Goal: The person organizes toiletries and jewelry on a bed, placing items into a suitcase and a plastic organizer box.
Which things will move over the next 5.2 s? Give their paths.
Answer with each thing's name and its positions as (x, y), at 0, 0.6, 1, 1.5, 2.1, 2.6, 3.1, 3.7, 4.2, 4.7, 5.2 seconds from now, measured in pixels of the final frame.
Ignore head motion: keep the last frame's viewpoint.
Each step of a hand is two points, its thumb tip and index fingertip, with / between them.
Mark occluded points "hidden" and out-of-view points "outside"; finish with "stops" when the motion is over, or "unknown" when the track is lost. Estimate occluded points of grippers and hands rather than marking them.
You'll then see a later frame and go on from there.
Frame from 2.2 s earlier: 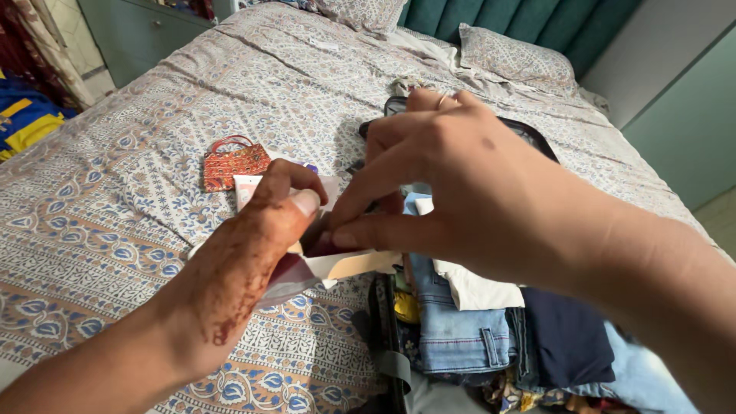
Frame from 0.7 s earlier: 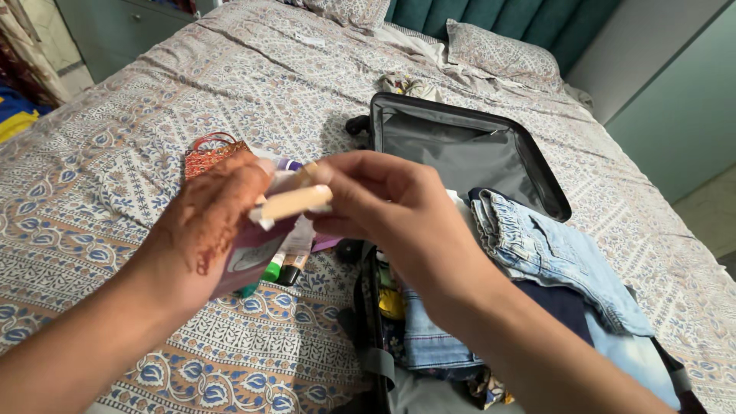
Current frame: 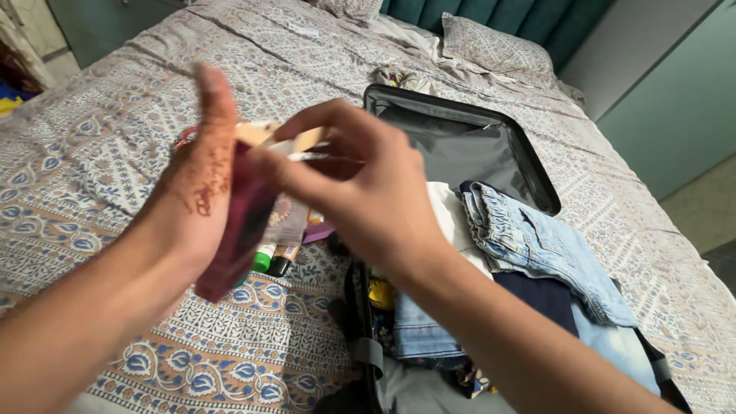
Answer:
pink BB cream carton: (244, 219) (263, 222) (279, 179) (298, 197) (284, 286) (286, 290) (286, 287) (297, 288) (306, 294) (308, 311) (291, 334)
left hand: (234, 79)/(293, 157) (312, 215)/(287, 158) (321, 207)/(286, 135) (329, 222)/(288, 157) (338, 219)/(288, 157) (349, 247)/(310, 135) (337, 247)/(295, 135) (343, 275)/(316, 164) (349, 295)/(331, 178) (353, 289)/(333, 216) (298, 248)/(294, 261)
right hand: (264, 167)/(283, 139) (343, 140)/(317, 117) (349, 144)/(338, 148) (336, 159)/(332, 157) (328, 174)/(309, 175) (352, 175)/(333, 178) (338, 188)/(323, 187) (346, 196)/(325, 199) (346, 205)/(330, 219) (348, 231)/(329, 231) (341, 260)/(313, 264)

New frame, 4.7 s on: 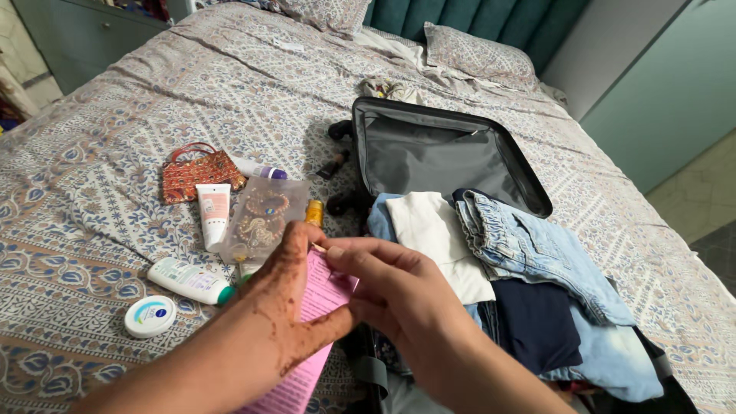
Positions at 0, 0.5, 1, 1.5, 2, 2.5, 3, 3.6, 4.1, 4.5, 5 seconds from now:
pink BB cream carton: (308, 339) (292, 362) (270, 364) (269, 371) (414, 317) outside (464, 411) (452, 406) (456, 407) (460, 410) (442, 404)
left hand: (352, 313)/(329, 240) (296, 273)/(292, 287) (270, 270)/(256, 281) (269, 314)/(260, 301) (391, 283)/(412, 210) (451, 412)/(432, 393) (451, 401)/(434, 396) (417, 378)/(397, 377) (411, 375)/(404, 363) (415, 367)/(414, 366) (384, 337)/(384, 339)
right hand: (345, 256)/(326, 255) (339, 284)/(311, 289) (314, 274)/(281, 288) (294, 338)/(290, 310) (439, 349)/(405, 338) (519, 395)/(538, 393) (491, 399)/(519, 393) (484, 402)/(508, 394) (499, 409)/(495, 402) outside/(506, 406) (472, 352)/(454, 339)

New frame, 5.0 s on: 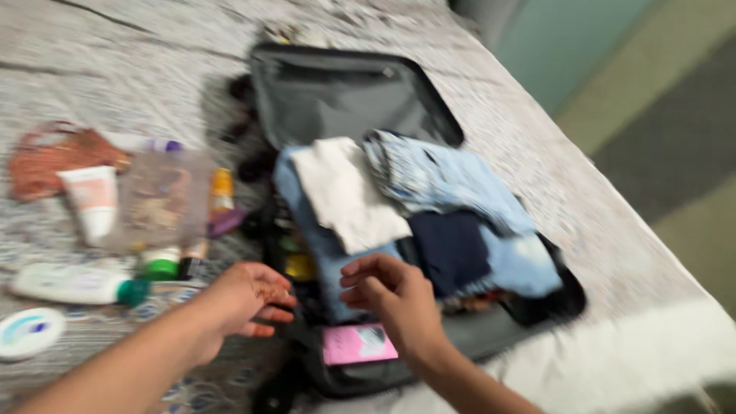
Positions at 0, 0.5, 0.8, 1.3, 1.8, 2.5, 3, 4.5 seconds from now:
white lotion bottle with teal cap: (78, 284) (78, 284) (78, 284) (61, 279) (54, 274) (130, 303) (95, 321) (127, 285)
round white Nivea cream jar: (30, 334) (30, 334) (27, 320) (51, 318) (84, 324) (76, 333) (70, 341) (70, 341)
left hand: (286, 287)/(288, 290) (63, 333)/(75, 332) (15, 346)/outside (16, 350)/(1, 307) (71, 349)/(38, 296) (70, 328)/(55, 268) (64, 290)/(103, 304) (122, 349)/(132, 290)
right hand: (366, 283)/(350, 275) (174, 302)/(170, 303) (125, 303)/(134, 297) (58, 290)/(99, 283) (41, 285)/(79, 287) (86, 248)/(122, 229) (84, 228)/(87, 218) (127, 173)/(61, 186)

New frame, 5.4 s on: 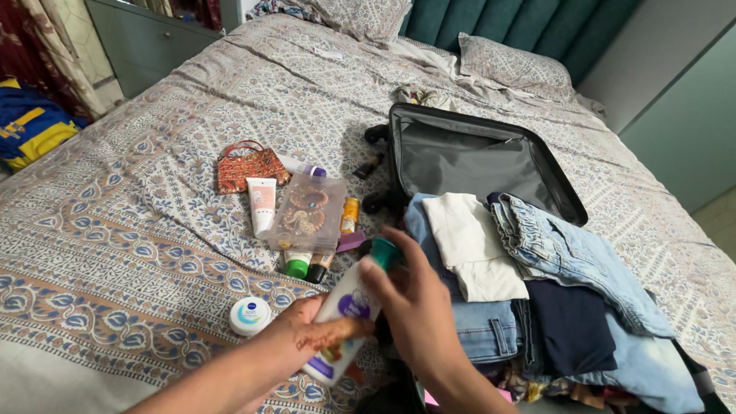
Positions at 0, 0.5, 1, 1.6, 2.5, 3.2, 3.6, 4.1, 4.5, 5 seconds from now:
white lotion bottle with teal cap: (348, 313) (347, 338) (466, 368) outside outside stops
clear plastic jewelry box: (308, 213) (308, 213) (308, 213) (308, 213) (308, 213) (308, 213) (303, 211) (316, 218) (298, 275) (281, 337)
orange bangle with pearl beads: (308, 199) (308, 199) (308, 199) (308, 199) (308, 199) (308, 199) (301, 193) (314, 198) (286, 257) (253, 332)
orange bangle with pearl beads: (304, 221) (304, 221) (304, 221) (304, 221) (304, 221) (304, 221) (299, 216) (340, 225) (328, 279) (308, 332)
left hand: (369, 328)/(364, 325) (371, 339)/(365, 338) (428, 370)/(407, 354) (469, 383)/(474, 398) (430, 341)/(438, 359) (278, 288)/(283, 297) (239, 286)/(245, 294) (243, 265)/(255, 273) (212, 237)/(242, 260) (221, 349)/(229, 361)
right hand: (366, 266)/(382, 239) (365, 292)/(373, 270) (523, 359)/(522, 358) outside (493, 374)/(496, 395) (332, 252)/(335, 263) (311, 230)/(318, 237) (381, 214)/(367, 220) (377, 260)/(359, 266) (347, 382)/(348, 358)

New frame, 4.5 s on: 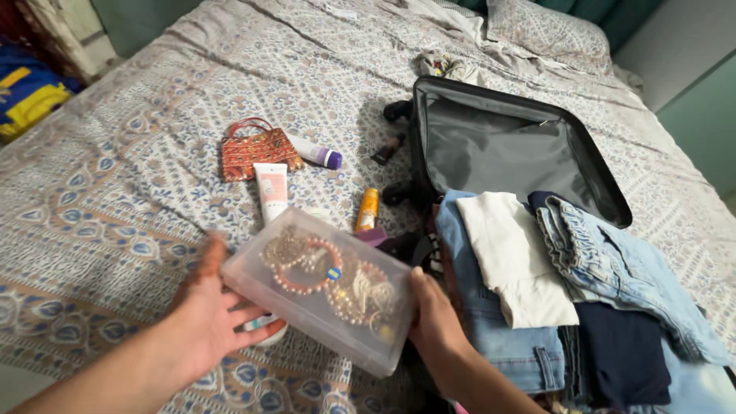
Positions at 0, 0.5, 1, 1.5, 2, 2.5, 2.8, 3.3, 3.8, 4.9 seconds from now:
round white Nivea cream jar: (265, 329) hidden hidden hidden hidden hidden hidden hidden hidden (209, 305)
clear plastic jewelry box: (322, 287) (304, 360) (278, 356) (285, 337) (282, 337) (287, 351) (284, 337) (291, 325) (293, 316) (303, 313)
orange bangle with pearl beads: (307, 266) (273, 358) (254, 352) (261, 333) (261, 331) (264, 334) (264, 334) (264, 334) (280, 312) (290, 312)
orange bangle with pearl beads: (357, 292) (334, 355) (310, 351) (313, 338) (311, 339) (316, 339) (316, 339) (316, 339) (325, 325) (332, 326)
left hand: (220, 247)/(255, 270) (236, 385)/(246, 391) (194, 408)/outside (215, 374)/(209, 391) (214, 374)/(212, 385) (218, 308)/(222, 314) (229, 226)/(236, 227) (211, 297)/(207, 275) (252, 355)/(263, 352) (226, 318)/(226, 323)
right hand: (417, 275)/(393, 278) outside/(380, 384) (361, 390)/(350, 399) (354, 383)/(358, 390) (353, 382)/(352, 391) (380, 325)/(391, 347) (396, 264)/(387, 273) (365, 318)/(361, 319) (365, 361)/(358, 351) (374, 369)/(370, 347)

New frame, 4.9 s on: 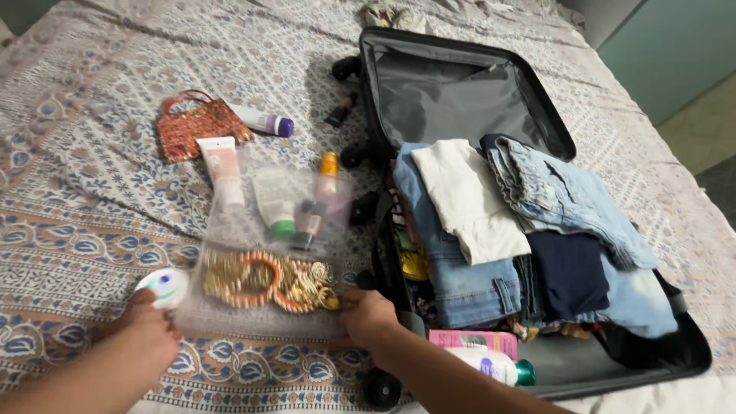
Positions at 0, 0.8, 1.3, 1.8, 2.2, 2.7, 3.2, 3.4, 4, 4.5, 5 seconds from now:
round white Nivea cream jar: (163, 289) (79, 275) stops
orange bangle with pearl beads: (247, 278) (245, 289) (233, 274) (202, 276) (200, 281) (209, 278) (211, 291) (234, 270) (242, 300) (247, 294) (217, 317)
orange bangle with pearl beads: (298, 289) (292, 294) (290, 295) (282, 307) (296, 284) (314, 254) (321, 257) (316, 258) (292, 292) (291, 289) (238, 314)
left hand: (187, 300)/(188, 305) (250, 289)/(241, 264) (232, 257)/(226, 260) (188, 245)/(206, 255) (185, 250)/(205, 260) (187, 243)/(206, 257) (247, 253)/(258, 250) (280, 272)/(277, 259) (251, 265)/(256, 262) (246, 256)/(251, 258) (242, 270)/(239, 278)
right hand: (344, 322)/(339, 303) (315, 299)/(316, 269) (292, 323)/(288, 299) (282, 336)/(283, 315) (285, 311)/(288, 303) (336, 249)/(329, 256) (347, 235)/(350, 233) (354, 243)/(349, 247) (331, 273)/(318, 285) (335, 281)/(317, 282) (322, 308)/(326, 283)

